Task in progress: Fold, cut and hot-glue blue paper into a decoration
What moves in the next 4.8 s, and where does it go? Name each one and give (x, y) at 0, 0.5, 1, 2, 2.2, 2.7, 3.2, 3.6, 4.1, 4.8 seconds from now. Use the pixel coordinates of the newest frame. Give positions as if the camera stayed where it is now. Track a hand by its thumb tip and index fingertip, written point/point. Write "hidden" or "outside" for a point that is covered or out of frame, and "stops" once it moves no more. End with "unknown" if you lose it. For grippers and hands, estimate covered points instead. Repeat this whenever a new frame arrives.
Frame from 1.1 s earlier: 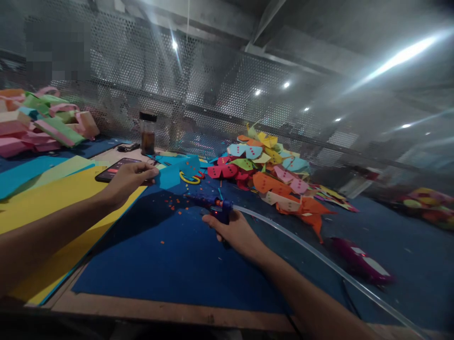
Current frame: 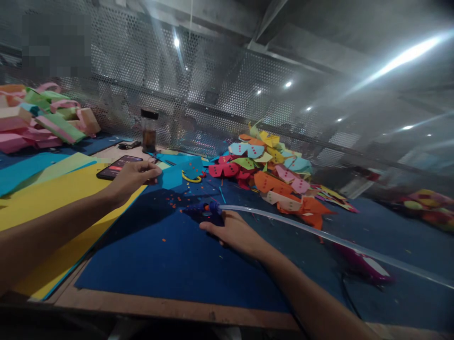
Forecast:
blue paper butterfly: (180, 171) (182, 177) (191, 192) (194, 196) (194, 196) (194, 196) stops
left hand: (166, 172)/(160, 175) (168, 175)/(163, 178) (177, 187)/(172, 192) stops

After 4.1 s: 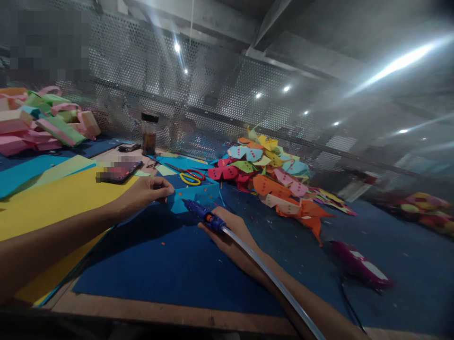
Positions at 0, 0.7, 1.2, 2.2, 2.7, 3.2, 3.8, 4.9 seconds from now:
blue hot glue gun: (206, 215) (206, 215) (206, 215) (206, 215) (211, 210) (214, 207) (208, 210) (212, 209)
blue paper butterfly: (193, 195) (193, 195) (193, 195) (192, 195) (192, 193) (185, 179) (180, 174) (184, 180)
left hand: (178, 190)/(173, 195) (177, 191)/(173, 194) (177, 192)/(173, 195) (176, 189)/(172, 194) (176, 189)/(170, 193) (171, 179)/(163, 184) (167, 175)/(160, 179) (170, 179)/(163, 183)

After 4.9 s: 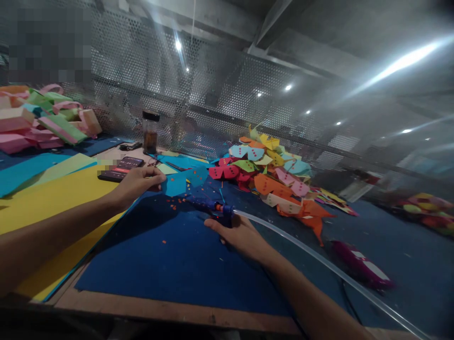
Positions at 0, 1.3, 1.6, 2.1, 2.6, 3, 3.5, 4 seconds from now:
blue hot glue gun: (214, 208) (209, 213) stops
blue paper butterfly: (186, 178) (194, 195) (194, 194) (194, 195) (194, 194) (194, 194) (195, 196) (196, 199)
left hand: (171, 178)/(164, 182) (177, 187)/(173, 192) (177, 188)/(173, 192) (177, 189)/(174, 193) (177, 188)/(173, 192) (177, 188)/(173, 192) (178, 189)/(174, 193) (179, 191)/(175, 196)

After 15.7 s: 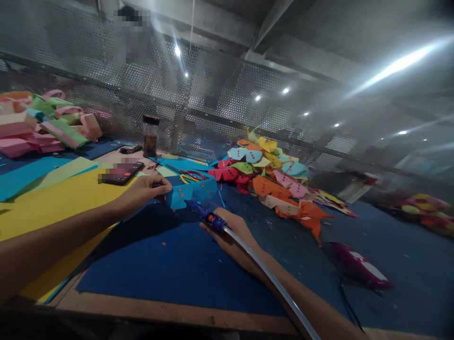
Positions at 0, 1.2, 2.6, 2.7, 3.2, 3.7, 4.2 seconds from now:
blue hot glue gun: (207, 216) (208, 216) (214, 207) (216, 206) (210, 202) stops
blue paper butterfly: (192, 192) (192, 192) (185, 178) (182, 175) (177, 168) stops
left hand: (176, 187)/(171, 192) (176, 187)/(171, 192) (170, 179)/(162, 183) (168, 176)/(160, 180) (162, 171)/(155, 175) stops
right hand: (203, 225)/(214, 228) (204, 224)/(216, 229) (204, 216)/(214, 226) (205, 215)/(214, 224) stops

